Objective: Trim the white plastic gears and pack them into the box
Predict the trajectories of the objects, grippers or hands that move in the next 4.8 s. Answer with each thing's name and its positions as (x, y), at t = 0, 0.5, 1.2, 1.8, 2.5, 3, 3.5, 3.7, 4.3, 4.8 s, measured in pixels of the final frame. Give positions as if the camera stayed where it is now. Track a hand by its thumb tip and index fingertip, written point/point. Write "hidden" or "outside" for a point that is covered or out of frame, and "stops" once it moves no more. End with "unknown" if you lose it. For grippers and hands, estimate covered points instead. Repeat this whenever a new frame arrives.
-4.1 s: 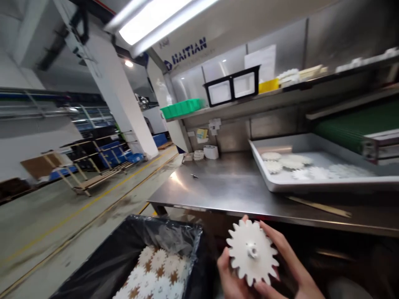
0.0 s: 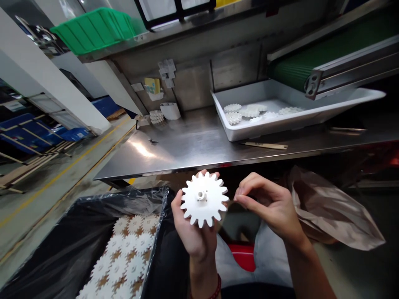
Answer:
white plastic gear: (204, 199) (214, 210) (224, 209) (223, 214) (226, 215) (221, 214) (218, 211) (218, 205) (215, 196) (212, 192)
left hand: (183, 188)/(198, 171) (186, 190)/(213, 176) (194, 191)/(207, 176) (202, 197)/(218, 191) (196, 201)/(214, 187) (190, 203)/(206, 191) (177, 211)/(201, 188) (177, 199)/(201, 184) (180, 193)/(194, 179) (183, 197)/(187, 181)
right hand: (237, 197)/(242, 199) (238, 212)/(241, 209) (238, 204)/(241, 184) (238, 214)/(236, 193) (241, 214)/(244, 197) (238, 211)/(244, 188) (238, 205)/(237, 195) (236, 199)/(238, 189) (234, 196)/(238, 176) (234, 208)/(235, 171)

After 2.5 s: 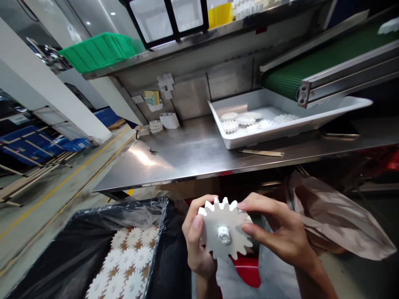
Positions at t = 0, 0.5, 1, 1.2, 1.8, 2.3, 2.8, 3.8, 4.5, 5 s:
white plastic gear: (224, 229) (220, 227) (216, 224) (216, 217) (213, 208) (211, 204) (209, 208) (221, 230) (227, 223) (226, 219)
left hand: (194, 214)/(212, 199) (188, 217)/(204, 203) (175, 226)/(199, 200) (175, 212)/(199, 196) (179, 206)/(192, 191) (182, 211)/(186, 193) (172, 222)/(179, 200) (195, 213)/(206, 198) (194, 212)/(206, 197) (192, 208)/(207, 195)
right hand: (240, 227)/(240, 210) (237, 224)/(241, 200) (236, 217)/(235, 207) (234, 211)/(235, 201) (232, 208)/(236, 187) (233, 220)/(232, 182) (224, 232)/(225, 184) (243, 211)/(232, 193) (241, 202)/(239, 200) (241, 199)/(240, 199)

